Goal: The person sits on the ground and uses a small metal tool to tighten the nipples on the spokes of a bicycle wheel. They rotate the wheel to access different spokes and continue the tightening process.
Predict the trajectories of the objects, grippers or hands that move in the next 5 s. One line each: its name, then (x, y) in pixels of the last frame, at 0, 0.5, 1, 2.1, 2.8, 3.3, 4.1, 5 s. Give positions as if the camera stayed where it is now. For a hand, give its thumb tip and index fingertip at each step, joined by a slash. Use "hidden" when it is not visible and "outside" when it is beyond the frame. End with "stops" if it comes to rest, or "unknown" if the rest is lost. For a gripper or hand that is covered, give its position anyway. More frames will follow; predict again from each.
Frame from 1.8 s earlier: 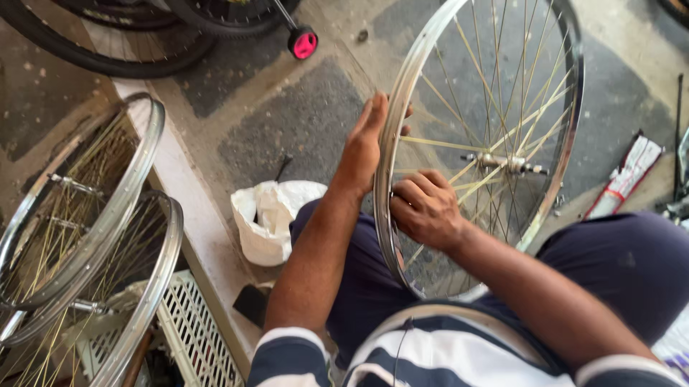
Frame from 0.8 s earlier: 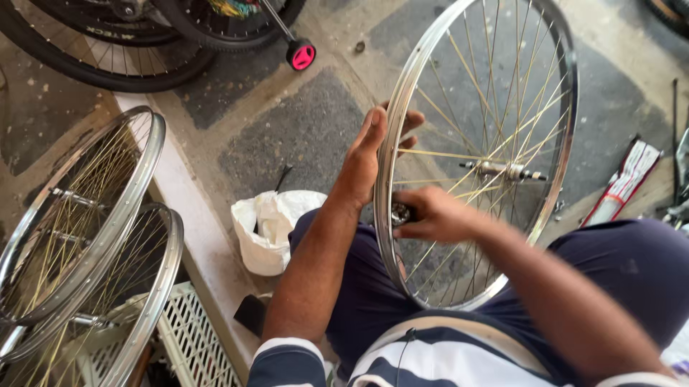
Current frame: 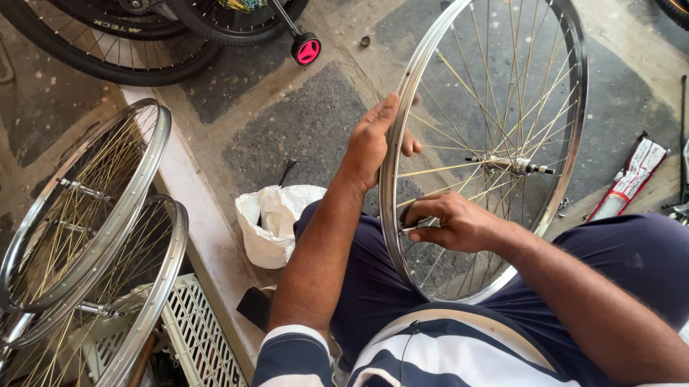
small round metal spoke wrench: (410, 219) (403, 191) (405, 188) (407, 196) (406, 202) (405, 199) (409, 188) (402, 191)
left hand: (389, 97)/(412, 106) (386, 98)/(409, 124) (385, 101)/(409, 112) (418, 118)/(414, 106) (422, 120)/(418, 101) (417, 108)/(413, 78) (390, 98)/(409, 113) (404, 109)/(413, 120)
right hand: (411, 235)/(407, 224) (404, 203)/(403, 190) (397, 202)/(402, 182) (412, 211)/(400, 181) (404, 196)/(407, 184) (397, 204)/(405, 192) (405, 207)/(410, 191) (404, 209)/(398, 185)

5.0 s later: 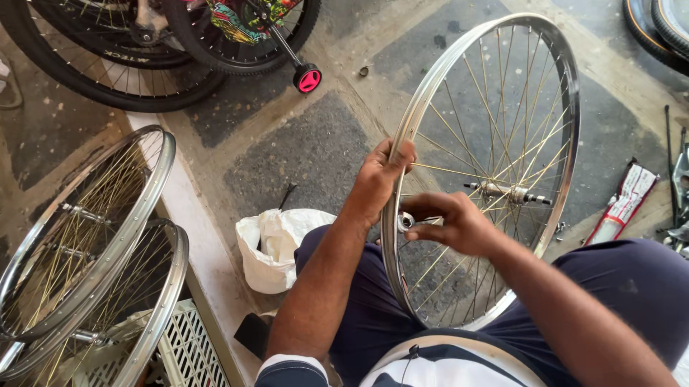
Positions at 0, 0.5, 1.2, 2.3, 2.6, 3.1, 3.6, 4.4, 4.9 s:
small round metal spoke wrench: (405, 221) (407, 228) (407, 229) (406, 223) (409, 218) (408, 242) (409, 255) stops
left hand: (405, 144)/(414, 153) (425, 156)/(420, 151) (424, 158)/(419, 150) (416, 155)/(417, 146) (416, 150)/(416, 133) (398, 133)/(416, 123) (400, 138)/(421, 144) (403, 139)/(426, 146) (400, 141)/(419, 145)
right hand: (407, 240)/(400, 216) (404, 235)/(408, 223) (405, 226)/(411, 221) (405, 239)/(408, 224) (404, 239)/(396, 218) (410, 250)/(405, 245) (425, 254)/(417, 254) (420, 253)/(415, 256) (422, 255)/(427, 256)

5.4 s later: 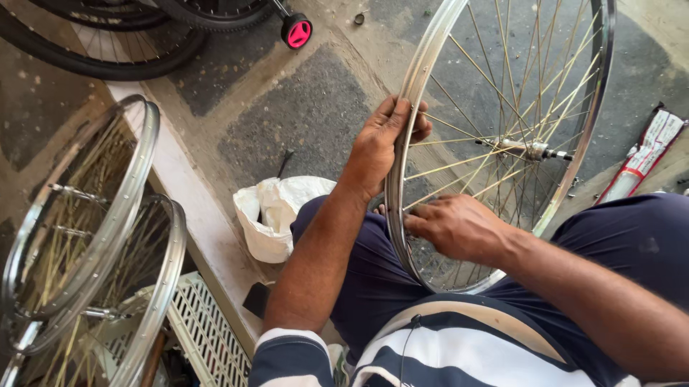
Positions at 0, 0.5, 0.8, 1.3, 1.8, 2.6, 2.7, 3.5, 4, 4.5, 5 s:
silver spoked bicycle wheel: (500, 131) (498, 136) (500, 141) (495, 138) (496, 136) (490, 136) (492, 138) (493, 139) (492, 144) (495, 135) (495, 137)
small round metal spoke wrench: (410, 224) (413, 235) (411, 231) (427, 226) (408, 190) (405, 186) (405, 186) (405, 210) (409, 222) (421, 186) (418, 197)
left hand: (402, 102)/(423, 107) (401, 102)/(420, 108) (400, 104)/(422, 109) (395, 96)/(413, 116) (397, 98)/(414, 122) (384, 97)/(411, 87) (385, 99)/(413, 86) (385, 86)/(408, 59) (389, 95)/(412, 70) (394, 99)/(419, 116) (388, 105)/(411, 137)
right hand: (428, 227)/(418, 227) (414, 247)/(395, 224) (409, 241)/(414, 232) (420, 247)/(432, 229) (404, 200)/(402, 182) (407, 201)/(395, 177) (406, 197)/(388, 179) (405, 222)/(406, 210) (410, 235)/(410, 227) (423, 198)/(421, 184) (422, 205)/(417, 192)

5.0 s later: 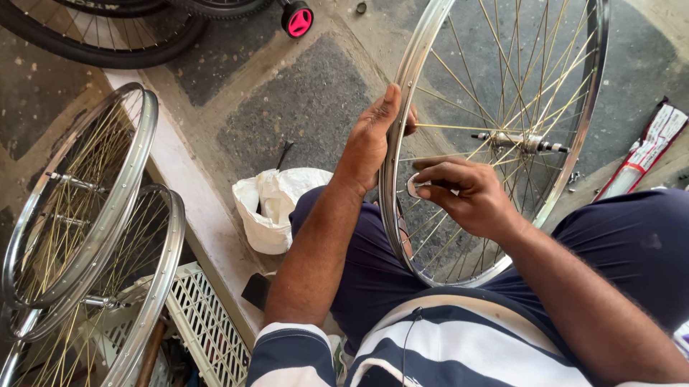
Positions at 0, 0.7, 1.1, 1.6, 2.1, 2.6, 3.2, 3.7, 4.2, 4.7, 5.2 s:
small round metal spoke wrench: (416, 186) (408, 190) (404, 190) (406, 191) (401, 195) (410, 191) (423, 220) (405, 174) (401, 177) (406, 180) (412, 182)
left hand: (387, 92)/(410, 124) (389, 91)/(413, 122) (389, 89)/(411, 120) (390, 92)/(418, 115) (415, 115)/(415, 110) (417, 111)/(419, 94) (399, 90)/(412, 66) (369, 90)/(408, 68) (370, 90)/(407, 69) (405, 105)/(416, 80) (422, 117)/(418, 83)
right hand: (420, 194)/(415, 181) (402, 205)/(396, 173) (401, 188)/(409, 183) (412, 202)/(400, 186) (404, 200)/(402, 188) (402, 208)/(408, 188) (430, 231)/(424, 218) (410, 191)/(408, 177) (395, 184)/(402, 178) (408, 189)/(389, 179) (409, 200)/(410, 183)

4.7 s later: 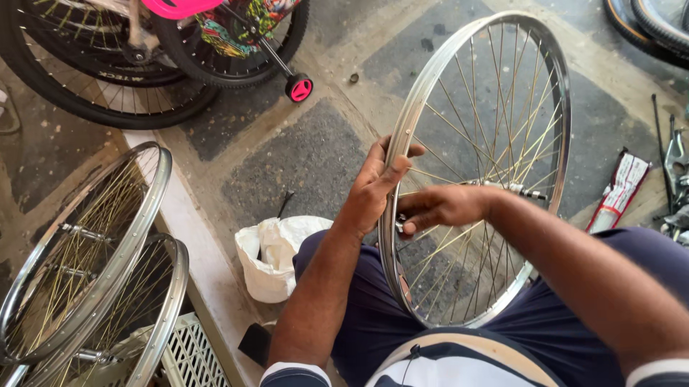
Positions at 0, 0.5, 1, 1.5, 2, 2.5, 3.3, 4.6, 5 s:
small round metal spoke wrench: (402, 223) (407, 225) (410, 228) (410, 231) (418, 221) (404, 224) (403, 228) (418, 242) (420, 219)
left hand: (398, 157)/(407, 136) (414, 168)/(409, 138) (413, 172)/(410, 140) (404, 143)/(406, 115) (383, 137)/(405, 153) (382, 140)/(406, 154) (406, 153)/(403, 157) (387, 137)/(402, 121) (384, 139)/(405, 157)
right hand: (404, 231)/(387, 222) (406, 241)/(406, 226) (412, 248)/(407, 237) (414, 235)/(404, 226) (418, 240)/(417, 223) (397, 235)/(400, 216) (395, 239)/(400, 222) (419, 244)/(410, 236) (422, 240)/(421, 222)

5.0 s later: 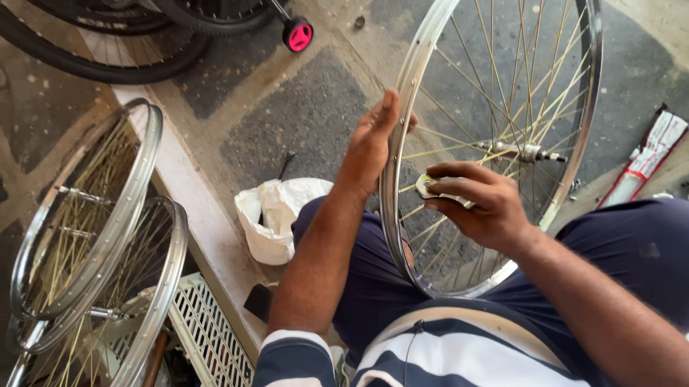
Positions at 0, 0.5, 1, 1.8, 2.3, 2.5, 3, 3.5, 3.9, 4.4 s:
small round metal spoke wrench: (426, 187) (408, 189) (406, 191) (409, 193) (406, 195) (407, 200) (408, 214) (417, 225) (432, 187) (416, 191)
left hand: (387, 97)/(412, 118) (381, 100)/(415, 123) (377, 100)/(413, 123) (383, 104)/(415, 118) (389, 105)/(414, 117) (390, 108)/(417, 120) (374, 81)/(405, 60) (370, 87)/(416, 72) (367, 95)/(418, 79) (371, 104)/(419, 79)
right hand: (428, 209)/(427, 191) (410, 191)/(404, 179) (406, 193)/(401, 179) (408, 208)/(399, 186) (405, 201)/(409, 191) (407, 197)/(406, 185) (404, 226)/(407, 209) (418, 237)/(416, 229) (433, 206)/(431, 189) (413, 207)/(408, 178)

